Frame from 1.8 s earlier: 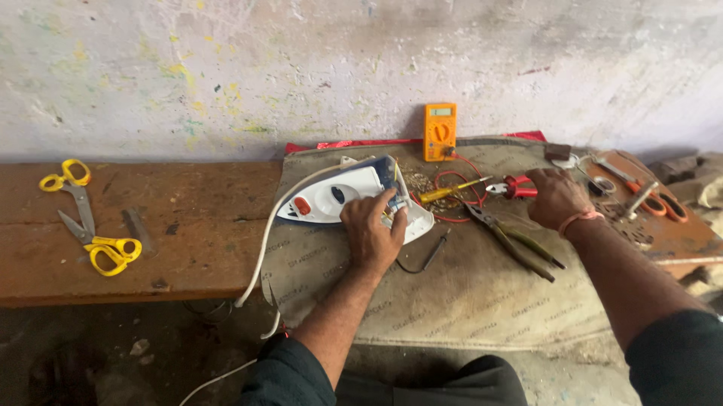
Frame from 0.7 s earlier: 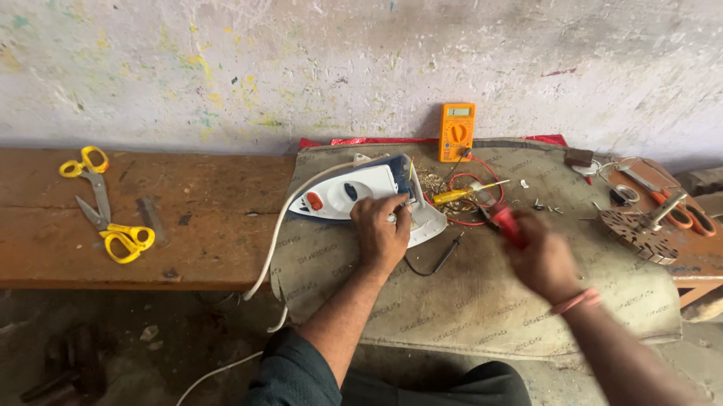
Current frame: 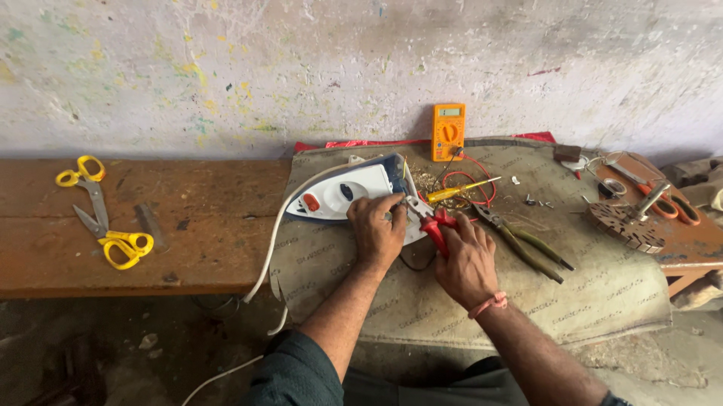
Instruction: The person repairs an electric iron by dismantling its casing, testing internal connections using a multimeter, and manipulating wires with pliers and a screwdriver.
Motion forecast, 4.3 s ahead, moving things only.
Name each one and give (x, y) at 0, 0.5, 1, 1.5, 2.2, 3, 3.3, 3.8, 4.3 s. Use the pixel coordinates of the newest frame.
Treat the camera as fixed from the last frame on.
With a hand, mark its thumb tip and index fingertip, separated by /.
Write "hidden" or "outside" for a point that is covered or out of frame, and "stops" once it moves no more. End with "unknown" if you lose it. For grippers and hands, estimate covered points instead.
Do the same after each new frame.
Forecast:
red-handled cutting pliers: (433, 224) (429, 226) (429, 226) (430, 227) (434, 224) (432, 227) (432, 226) (435, 228) (508, 201)
right hand: (441, 254)/(439, 223) (432, 255)/(434, 225) (431, 246)/(438, 218) (426, 247)/(436, 227) (429, 245)/(442, 225) (430, 248)/(440, 226) (429, 248)/(441, 227) (429, 249)/(441, 227) (499, 219)/(518, 208)

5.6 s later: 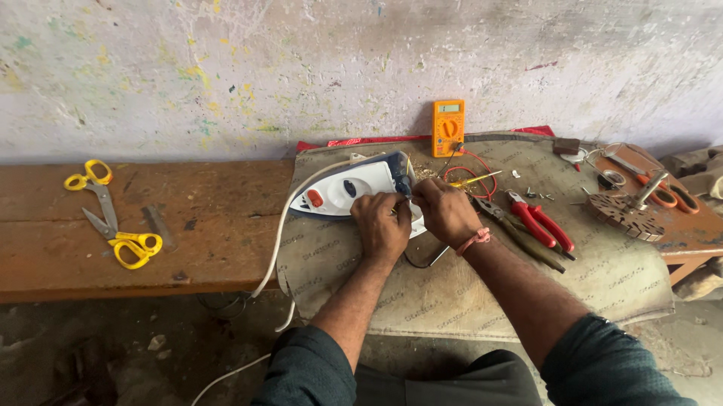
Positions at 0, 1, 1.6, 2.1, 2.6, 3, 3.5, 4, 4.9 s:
left hand: (405, 203)/(404, 201) (415, 210)/(395, 187) (401, 206)/(391, 192) (417, 207)/(404, 194) (408, 205)/(404, 196) (403, 207)/(402, 196) (403, 205)/(398, 194) (407, 211)/(408, 202) (409, 213)/(409, 205)
right hand: (415, 198)/(418, 193) (456, 232)/(466, 224) (460, 230)/(467, 227) (458, 231)/(464, 227) (443, 196)/(449, 186) (413, 167)/(407, 151) (415, 210)/(416, 201) (422, 209)/(419, 204) (422, 204)/(430, 203)

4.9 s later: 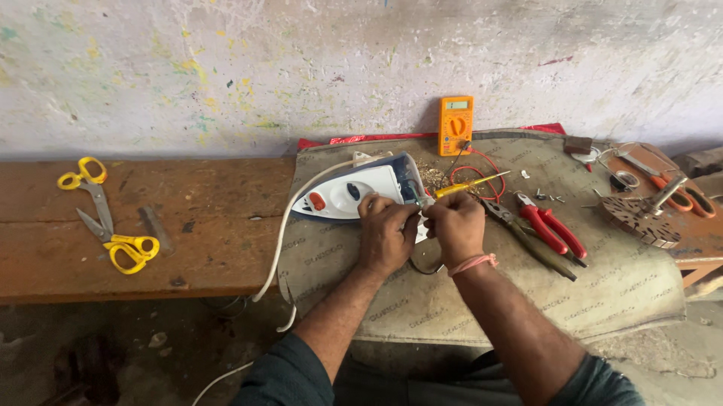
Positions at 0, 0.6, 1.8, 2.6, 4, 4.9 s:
olive-handled combination pliers: (528, 236) (528, 236) (528, 236) (521, 226) (471, 209) (475, 237)
right hand: (430, 206)/(439, 206) (439, 228)/(427, 204) (434, 209)/(433, 221) (532, 232)/(541, 228) (499, 223)/(491, 196) (480, 250)/(480, 265)

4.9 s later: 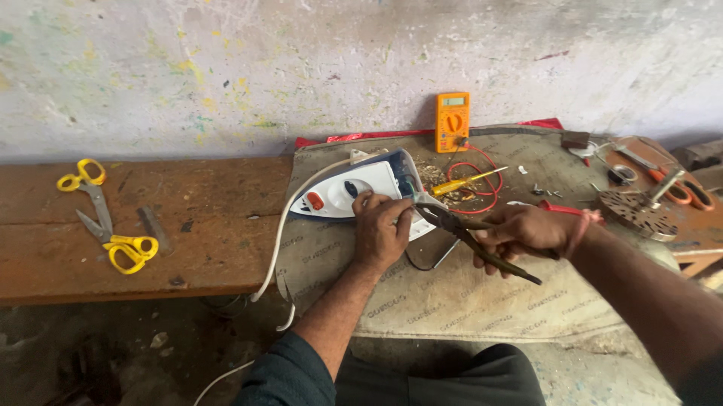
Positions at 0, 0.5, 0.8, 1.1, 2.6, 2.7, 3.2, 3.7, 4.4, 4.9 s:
olive-handled combination pliers: (471, 233) (476, 216) (465, 214) (464, 215) (502, 213) (502, 211) (501, 210) (505, 217) stops
thin bent silver wire: (608, 149) (608, 149) (608, 149) (608, 149) (608, 149) (608, 149) (608, 149) (608, 149) (576, 139) (558, 133)
left hand: (411, 212)/(411, 204) (410, 212)/(409, 204) (411, 213)/(410, 204) (411, 213)/(410, 202) (416, 211)/(418, 194) (416, 209)/(416, 194) (404, 197)/(404, 192) (406, 200)/(404, 190) stops
right hand: (475, 246)/(476, 262) (501, 235)/(491, 212) (492, 234)/(485, 207) (493, 237)/(484, 212) (499, 233)/(515, 225) (499, 233)/(514, 226) (500, 233)/(514, 224) (508, 196)/(522, 196) (603, 153)/(621, 154) (574, 169)/(578, 153)

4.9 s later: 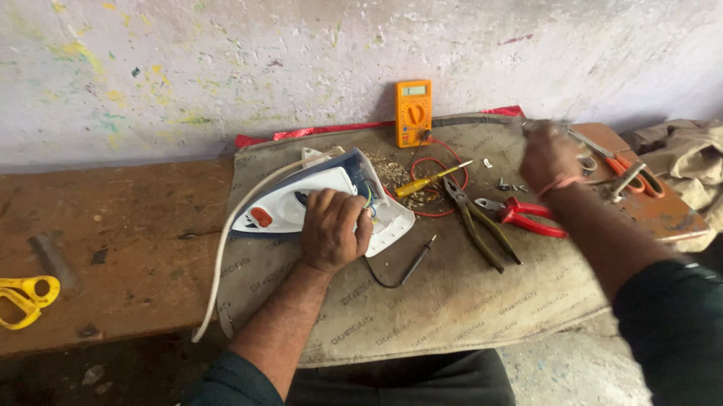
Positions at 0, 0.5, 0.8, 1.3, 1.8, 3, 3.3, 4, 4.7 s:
black electrical tape roll: (585, 165) (558, 158) (538, 153) (495, 142) (420, 220) (389, 268) (386, 277) (377, 293) (427, 299)
strip of black tape: hidden hidden hidden hidden hidden hidden hidden (355, 251) (366, 269)
thin bent silver wire: (529, 127) (510, 157) stops
left hand: (366, 213)/(363, 202) (367, 215)/(362, 204) (366, 214)/(360, 205) (370, 217)/(362, 207) (373, 240)/(365, 215) (370, 283)/(368, 272) (369, 271)/(376, 251) (330, 221)/(343, 199) (326, 258)/(325, 237)
right hand: (544, 165)/(547, 149) (554, 139)/(558, 147) (562, 154)/(570, 166) (506, 145)/(520, 133) (446, 222)/(436, 211) (407, 276)/(398, 259) (381, 307)/(382, 284) (378, 339)/(378, 299) (434, 328)/(431, 307)

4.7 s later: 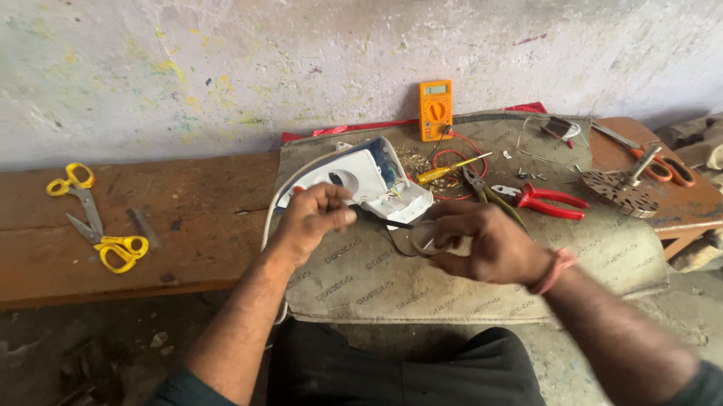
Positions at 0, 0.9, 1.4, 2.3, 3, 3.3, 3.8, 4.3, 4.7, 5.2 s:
black electrical tape roll: (429, 237) (445, 235) (451, 232) (501, 197) stops
strip of black tape: (382, 218) (419, 243) (431, 233) (401, 222) (424, 217) (426, 220) (410, 189) (400, 177) stops
left hand: (351, 213)/(351, 198) (431, 253)/(426, 247) (427, 266)/(411, 271) (403, 206)/(390, 226) (402, 195)/(397, 174) (394, 182)/(393, 175) (386, 176)/(388, 166) (393, 176)/(384, 174) stops
right hand: (434, 257)/(432, 242) (454, 262)/(420, 235) (466, 228)/(481, 214) (403, 229)/(407, 215) (428, 224)/(428, 225) (428, 225)/(427, 227) (412, 194)/(416, 194) (405, 178)/(414, 174) (405, 178)/(411, 175) (402, 180)/(406, 172)

